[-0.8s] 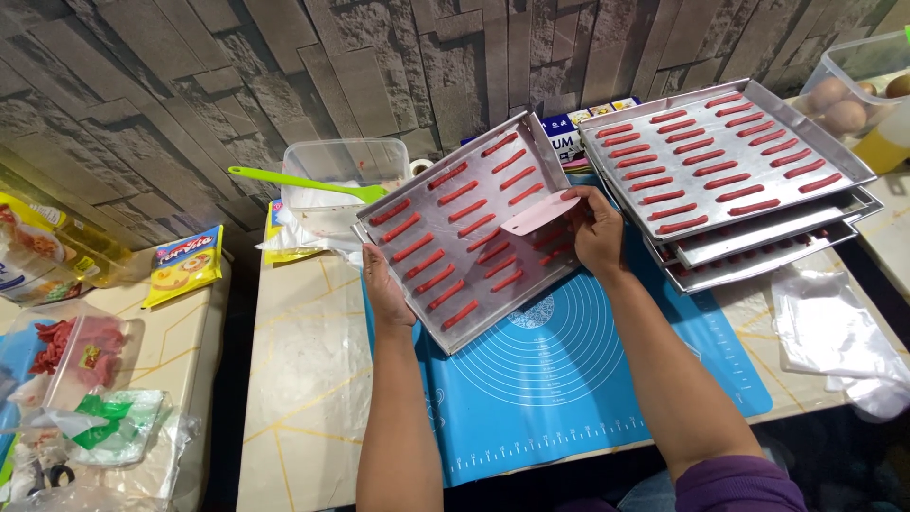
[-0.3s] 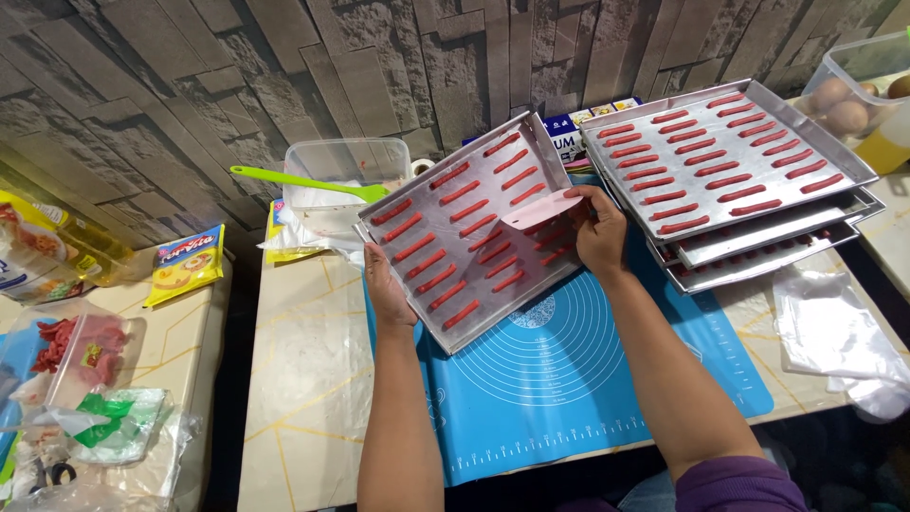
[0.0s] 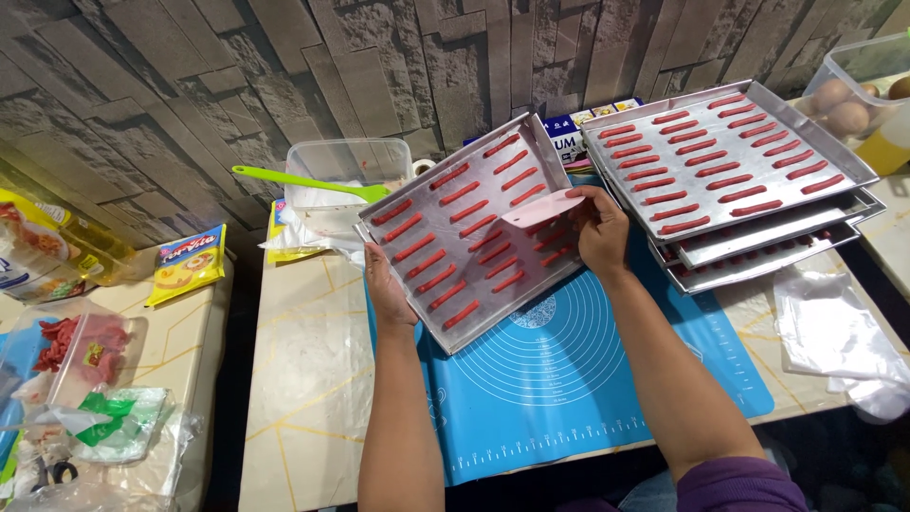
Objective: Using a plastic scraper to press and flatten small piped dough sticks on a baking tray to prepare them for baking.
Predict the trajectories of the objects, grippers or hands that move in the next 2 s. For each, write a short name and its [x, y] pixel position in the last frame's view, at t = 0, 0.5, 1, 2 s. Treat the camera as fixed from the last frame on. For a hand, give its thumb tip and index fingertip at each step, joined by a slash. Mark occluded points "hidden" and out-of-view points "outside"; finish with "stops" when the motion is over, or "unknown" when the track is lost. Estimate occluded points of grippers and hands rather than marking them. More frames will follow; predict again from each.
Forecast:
metal baking tray with red dough sticks: [475, 232] [463, 238] [518, 304] [524, 311]
pink plastic scraper: [543, 210] [510, 237] [599, 285] [469, 354]
left hand: [363, 239]/[387, 219] [354, 246]/[371, 227] [424, 250]/[419, 256] [440, 373]/[420, 330]
right hand: [581, 200]/[569, 198] [555, 232]/[545, 242] [640, 303]/[624, 312] [504, 378]/[498, 384]

